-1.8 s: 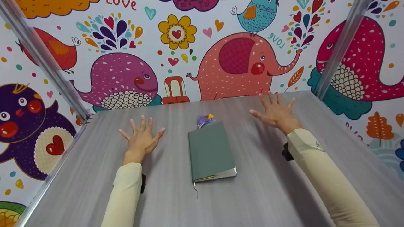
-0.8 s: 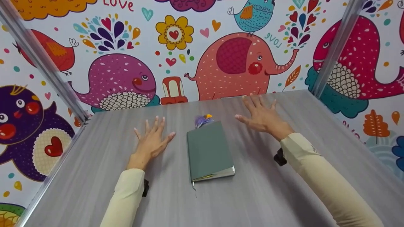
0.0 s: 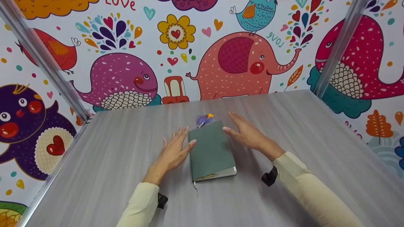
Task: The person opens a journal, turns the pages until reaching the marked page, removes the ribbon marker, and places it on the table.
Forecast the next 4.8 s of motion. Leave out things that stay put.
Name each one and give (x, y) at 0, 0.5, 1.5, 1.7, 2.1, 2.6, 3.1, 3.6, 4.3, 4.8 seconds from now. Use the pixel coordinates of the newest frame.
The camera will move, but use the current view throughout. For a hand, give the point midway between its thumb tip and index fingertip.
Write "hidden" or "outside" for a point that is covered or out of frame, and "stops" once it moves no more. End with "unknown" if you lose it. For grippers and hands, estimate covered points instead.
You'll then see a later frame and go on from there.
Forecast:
green journal with white pages: (211, 151) (211, 151) (211, 151) (212, 151) (211, 152) (212, 150) (211, 150) (210, 152) (204, 153) (196, 153)
left hand: (191, 137) (203, 142) (217, 164) (218, 165) (219, 167) (219, 163) (215, 160) (209, 154) (186, 156) (168, 159)
right hand: (226, 123) (227, 128) (228, 146) (227, 148) (227, 149) (227, 145) (226, 143) (218, 152) (218, 161) (219, 162)

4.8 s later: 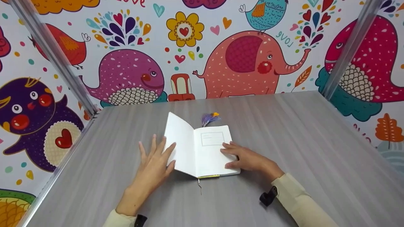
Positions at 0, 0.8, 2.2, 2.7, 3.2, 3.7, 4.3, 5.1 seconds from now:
left hand: (174, 155) (190, 165) (205, 162) stops
right hand: (223, 161) (223, 161) (225, 167) (225, 167) (226, 167) (229, 162) (228, 142) (223, 139)

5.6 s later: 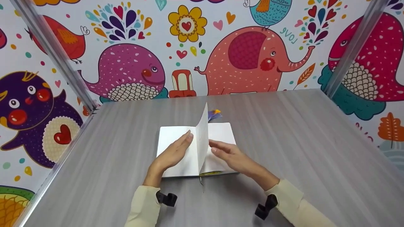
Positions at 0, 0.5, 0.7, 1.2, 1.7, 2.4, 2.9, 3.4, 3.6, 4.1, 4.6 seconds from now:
left hand: (191, 136) (181, 133) (174, 133) (174, 148) (181, 156) (198, 158) (201, 155) (201, 156) unknown
right hand: (208, 148) (194, 165) (195, 170) (203, 176) (213, 174) (224, 170) stops

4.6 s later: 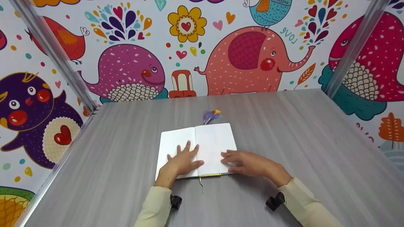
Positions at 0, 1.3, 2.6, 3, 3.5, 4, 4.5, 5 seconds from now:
right hand: (225, 169) (225, 169) (235, 144) (230, 150) (218, 144) (196, 157) (190, 176) (193, 177)

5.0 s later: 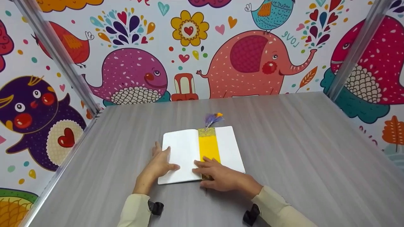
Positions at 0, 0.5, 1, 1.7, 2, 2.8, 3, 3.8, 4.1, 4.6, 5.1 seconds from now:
yellow bookmark with purple tassel: (209, 152) (209, 152) (209, 152) (209, 152) (209, 152) (209, 154) (209, 153) (209, 152) (213, 147) (230, 129) (249, 117)
left hand: (174, 159) (185, 163) (187, 166) unknown
right hand: (196, 180) (196, 181) (196, 182) (201, 166) (209, 154) (214, 147) (213, 148) (214, 147) (217, 141) (235, 122) (254, 110)

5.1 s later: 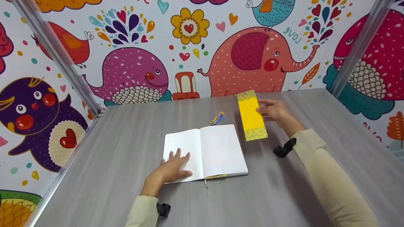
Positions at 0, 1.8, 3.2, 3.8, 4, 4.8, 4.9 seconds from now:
yellow bookmark with purple tassel: (251, 115) (265, 148) stops
right hand: (256, 108) (270, 142) (227, 166) (227, 171) (228, 171) (234, 159) (235, 155)

